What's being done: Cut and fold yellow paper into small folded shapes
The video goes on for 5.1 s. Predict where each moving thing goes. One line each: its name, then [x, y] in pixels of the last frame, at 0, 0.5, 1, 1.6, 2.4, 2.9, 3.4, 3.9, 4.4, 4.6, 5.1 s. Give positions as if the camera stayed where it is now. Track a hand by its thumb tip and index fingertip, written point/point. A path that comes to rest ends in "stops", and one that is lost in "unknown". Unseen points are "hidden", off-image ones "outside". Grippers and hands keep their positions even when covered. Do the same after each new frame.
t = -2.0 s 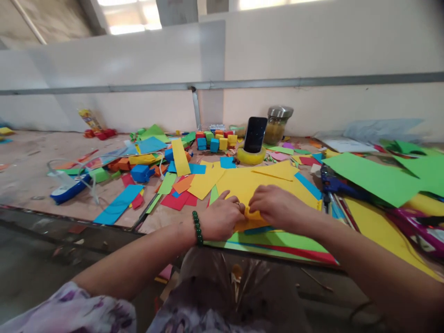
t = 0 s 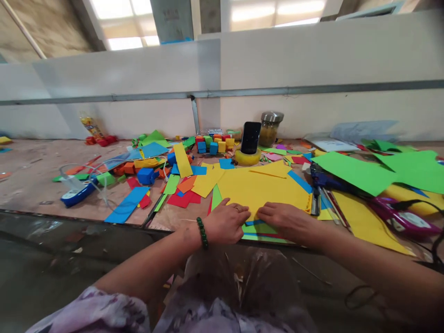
small yellow paper sheet: [255, 207] [250, 204] [249, 203] [241, 199] [244, 193] [248, 204] [247, 217] [254, 214] [252, 208] stops
left hand: [239, 227]/[250, 219] [219, 231]/[224, 211] [232, 228]/[229, 215] [230, 215]/[221, 195] [230, 196]/[227, 182] [238, 193]/[228, 196] [229, 209]/[228, 198] [234, 219]/[240, 215] [237, 213]/[249, 206] [237, 220]/[247, 216] [232, 212]/[228, 198]
right hand: [267, 221]/[256, 222] [293, 225]/[274, 223] [266, 217]/[260, 216] [245, 204]/[248, 185] [256, 189]/[248, 189] [268, 202]/[261, 207] [265, 220]/[256, 219] [270, 223]/[261, 213] [264, 211]/[256, 204] [265, 221]/[257, 221] [271, 211]/[268, 201]

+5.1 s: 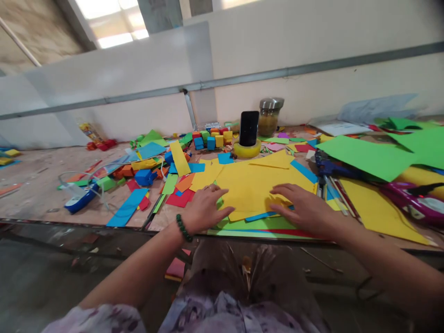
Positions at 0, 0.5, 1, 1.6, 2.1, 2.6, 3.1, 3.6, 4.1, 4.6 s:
small yellow paper sheet: [250, 201] [250, 199] [249, 189] [252, 216] [247, 208] [248, 195] [249, 196] [243, 190] [247, 193] [249, 200]
left hand: [232, 208]/[227, 194] [243, 213]/[243, 183] [238, 219]/[235, 202] [230, 222]/[238, 216] [233, 225]/[242, 222] [233, 199]/[224, 201] [233, 191]/[225, 181] [233, 181]/[231, 187] [235, 179]/[229, 191] [235, 182]/[234, 187]
right hand: [273, 205]/[269, 194] [254, 196]/[250, 178] [279, 198]/[276, 205] [282, 215]/[265, 215] [273, 222]/[264, 224] [260, 197]/[260, 186] [250, 197]/[267, 186] [245, 189]/[263, 188] [245, 188]/[263, 194] [243, 194]/[262, 193]

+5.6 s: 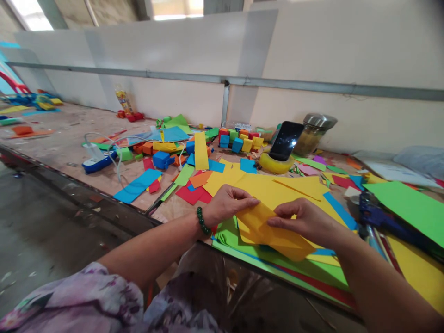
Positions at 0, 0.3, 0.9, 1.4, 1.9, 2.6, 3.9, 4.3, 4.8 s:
small yellow paper sheet: [272, 228] [272, 229] [272, 229] [273, 228] [276, 238] [279, 236] [277, 233] [272, 215] [278, 197]
left hand: [266, 202]/[256, 209] [264, 201]/[255, 210] [261, 202]/[254, 211] [260, 202]/[254, 211] [271, 222]/[266, 215] [276, 217]/[271, 215] [271, 214]/[269, 208] [266, 203]/[260, 204] [268, 191]/[256, 193]
right hand: [266, 222]/[295, 226] [266, 222]/[294, 226] [266, 222]/[294, 227] [265, 221]/[293, 227] [264, 226]/[288, 232] [271, 223]/[286, 234] [268, 220]/[291, 230] [283, 207]/[287, 214] [297, 186]/[301, 198]

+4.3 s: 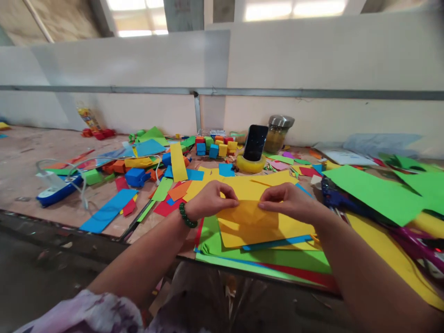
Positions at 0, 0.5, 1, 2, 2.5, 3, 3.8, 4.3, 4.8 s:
small yellow paper sheet: [248, 215] [250, 197] [249, 198] [242, 197] [245, 186] [250, 182] [251, 187] stops
left hand: [242, 204]/[237, 206] [240, 193]/[231, 196] [240, 194]/[231, 197] [234, 191]/[230, 175] [237, 180]/[231, 177] [240, 187]/[223, 192] [233, 176]/[224, 187] [232, 174]/[223, 185] [227, 176]/[220, 185]
right hand: [256, 206]/[262, 211] [264, 184]/[270, 194] [265, 184]/[274, 195] [254, 185]/[269, 194] [264, 175]/[275, 187] [271, 172]/[281, 184] [273, 174]/[284, 186] [273, 175]/[284, 187] [273, 177]/[288, 192]

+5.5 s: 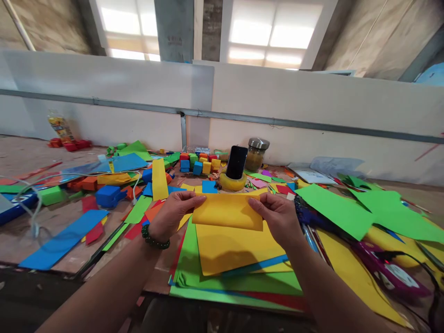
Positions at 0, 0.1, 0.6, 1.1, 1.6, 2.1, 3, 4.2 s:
small yellow paper sheet: [228, 211] [228, 211] [228, 211] [223, 214] [227, 227] [219, 232] [221, 234] [221, 230]
left hand: [208, 198]/[203, 204] [208, 199]/[203, 204] [208, 199]/[202, 203] [206, 212]/[204, 203] [205, 229]/[220, 229] [196, 230]/[214, 234] [188, 234]/[218, 237] [191, 234]/[214, 239]
right hand: [249, 200]/[258, 211] [249, 200]/[258, 211] [248, 200]/[259, 213] [235, 209]/[247, 218] [232, 222]/[241, 229] [231, 227]/[220, 230] [230, 235]/[219, 235] [227, 240]/[218, 241]

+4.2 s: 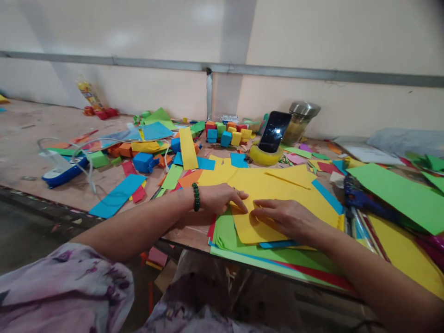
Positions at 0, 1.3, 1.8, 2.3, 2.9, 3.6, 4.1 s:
small yellow paper sheet: [255, 204] [265, 204] [253, 201] [255, 201] [263, 201] [252, 202] [261, 202]
left hand: [224, 205]/[247, 212] [228, 215]/[240, 215] [219, 218]/[227, 216] [221, 218]/[227, 216] [225, 220]/[238, 212] [217, 220]/[228, 215] [225, 207]/[236, 207]
right hand: [263, 215]/[251, 214] [299, 227]/[277, 224] [270, 221]/[260, 220] [282, 226]/[266, 226] [301, 230]/[279, 228] [265, 221]/[260, 224] [293, 226]/[283, 230]

